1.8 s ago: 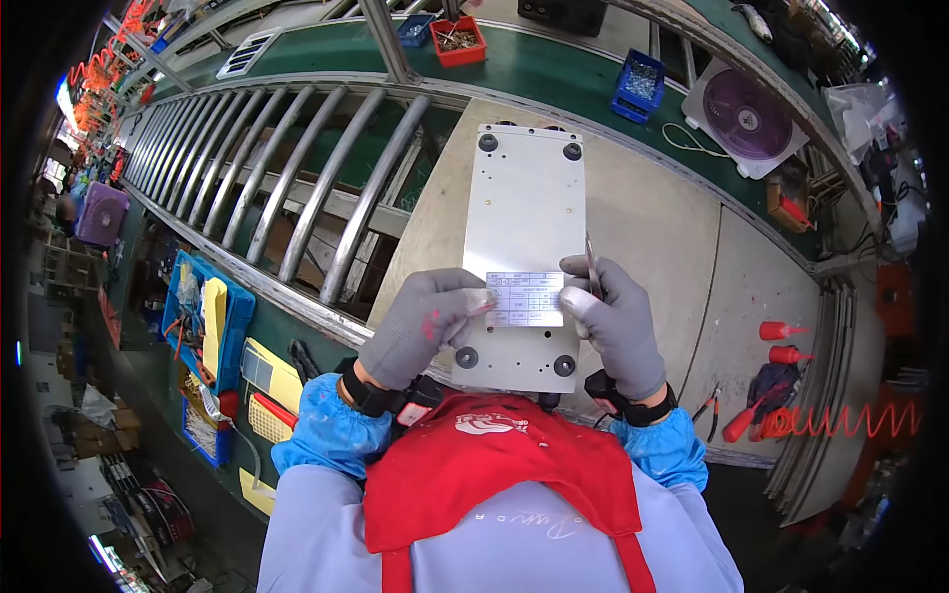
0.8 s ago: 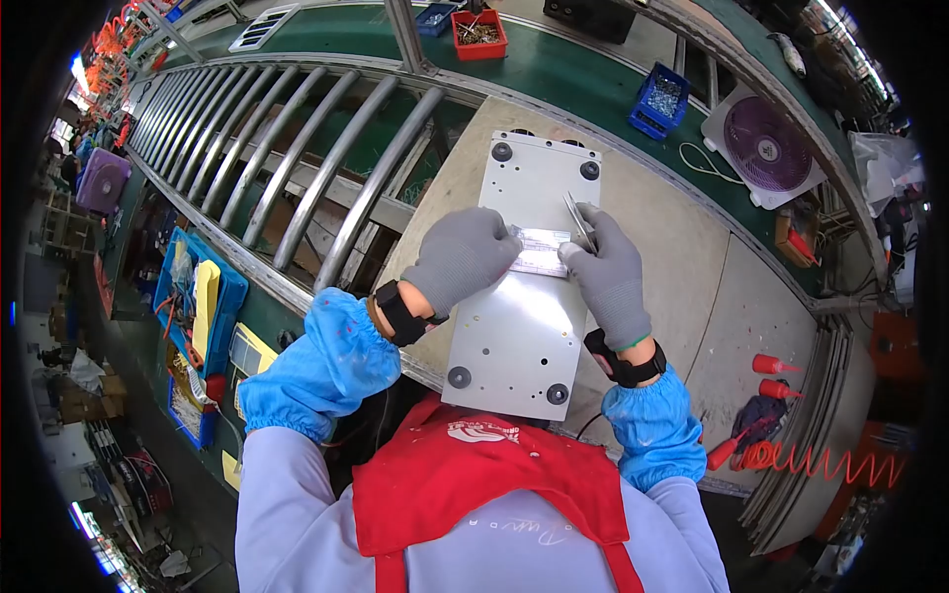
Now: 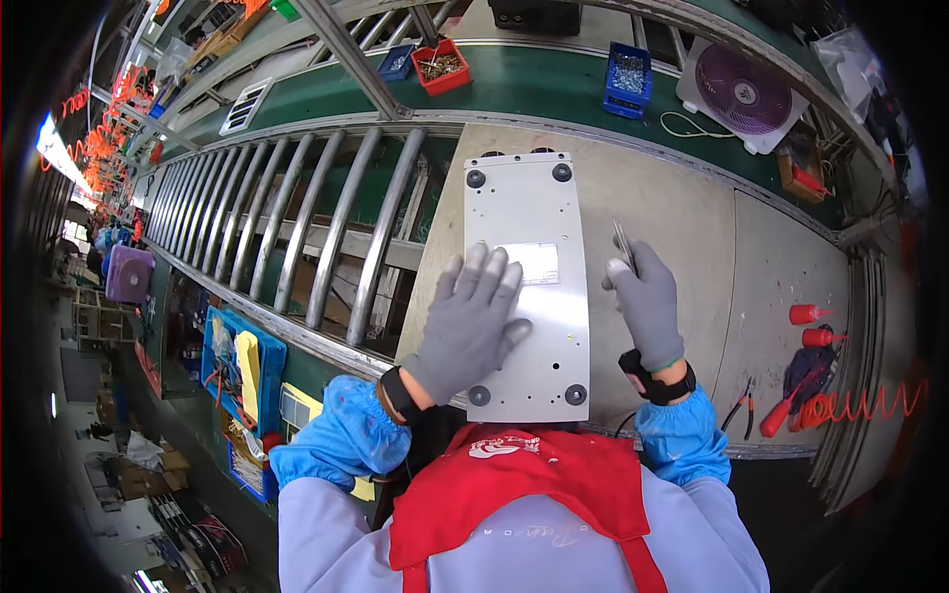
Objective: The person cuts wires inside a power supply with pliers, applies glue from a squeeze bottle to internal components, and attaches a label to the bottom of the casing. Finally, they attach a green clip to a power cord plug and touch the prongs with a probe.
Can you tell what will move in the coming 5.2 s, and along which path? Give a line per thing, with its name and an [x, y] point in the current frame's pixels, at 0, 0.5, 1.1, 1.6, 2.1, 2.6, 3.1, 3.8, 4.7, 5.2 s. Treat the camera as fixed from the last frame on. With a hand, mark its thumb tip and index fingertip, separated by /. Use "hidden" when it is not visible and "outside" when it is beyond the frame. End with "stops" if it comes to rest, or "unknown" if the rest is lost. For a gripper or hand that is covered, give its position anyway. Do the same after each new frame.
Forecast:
silver printed label: [528, 264] [543, 277] [543, 277] hidden hidden hidden hidden hidden hidden hidden
metal tweezers: [626, 249] [631, 331] hidden hidden [703, 315] hidden hidden hidden hidden hidden
open metal power supply unit: [525, 282] [529, 285] [545, 296] [583, 288] [581, 299] [596, 240] [588, 249] stops
black power cord with plug: hidden hidden [639, 389] [639, 389] [639, 389] [639, 389] [639, 389] [639, 389] [606, 451] [565, 487]
red plastic stool: hidden hidden hidden hidden hidden hidden hidden [428, 564] [457, 533] [482, 509]
left hand: [529, 322]/[510, 263] [558, 393]/[573, 330] [539, 403]/[499, 352] [556, 384]/[549, 364] [572, 383]/[571, 382] [586, 313]/[581, 320] [558, 450]/[561, 450] [387, 496]/[395, 493] [478, 525]/[473, 522] [525, 506]/[524, 505]
right hand: [612, 268]/[611, 248] [622, 344]/[611, 337] [628, 370]/[613, 373] [587, 386]/[588, 373] [691, 323]/[682, 319] [677, 326]/[670, 311] [561, 435]/[548, 423] [611, 492]/[622, 483] [600, 465]/[602, 451] [576, 497]/[575, 486]

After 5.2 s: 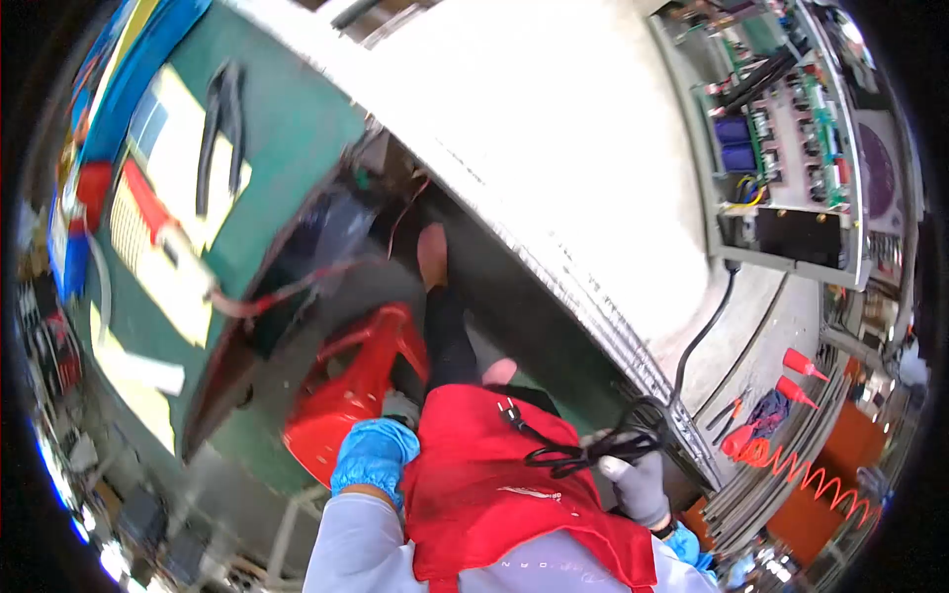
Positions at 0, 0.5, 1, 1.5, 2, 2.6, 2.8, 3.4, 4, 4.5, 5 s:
black power cord with plug: [611, 442] [716, 317] [680, 450] [733, 290] [756, 322] [731, 309] [733, 309] [732, 312] [733, 323] stops
green clip with wire: hidden hidden hidden hidden hidden [361, 177] [366, 176] [357, 188] [423, 255] [632, 206] [630, 208]
left hand: [411, 411]/[406, 407] [479, 295]/[503, 268] [550, 314]/[558, 300] [676, 229]/[662, 235] [693, 256]/[670, 257] [376, 190]/[363, 163] [382, 188]/[378, 177] [368, 196]/[364, 211] [424, 271]/[408, 265] [602, 227]/[565, 200] [603, 229]/[566, 196]
right hand: [607, 461]/[599, 439] [696, 346]/[683, 311] [662, 398]/[659, 378] [732, 240]/[736, 239] [672, 272]/[711, 242] [637, 251]/[646, 227] [635, 251]/[645, 226] [628, 244]/[639, 234] stops

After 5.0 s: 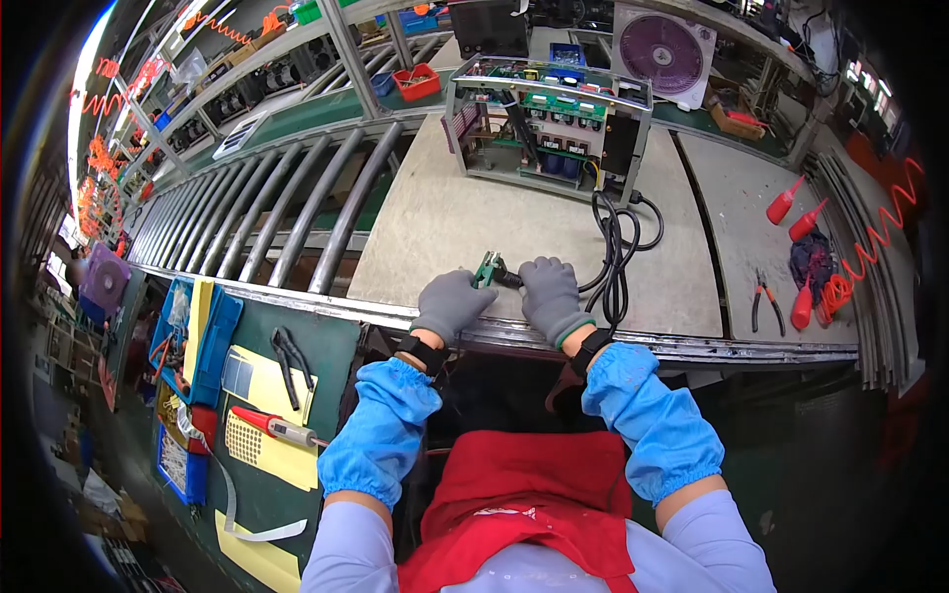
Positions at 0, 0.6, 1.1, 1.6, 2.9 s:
black power cord with plug: [612, 255] [586, 279] stops
green clip with wire: [486, 270] [473, 289] [467, 308] stops
red and gray test probe: [274, 427] [274, 427] [274, 427] [284, 427] [605, 234]
left hand: [493, 292]/[470, 295] [488, 312]/[464, 300] [371, 329]/[352, 321] [263, 399]/[250, 404] [494, 405]/[490, 393]
right hand: [526, 289]/[525, 277] [532, 318]/[538, 298] [522, 346]/[523, 327] [506, 427]/[500, 405] [607, 279]/[605, 264]

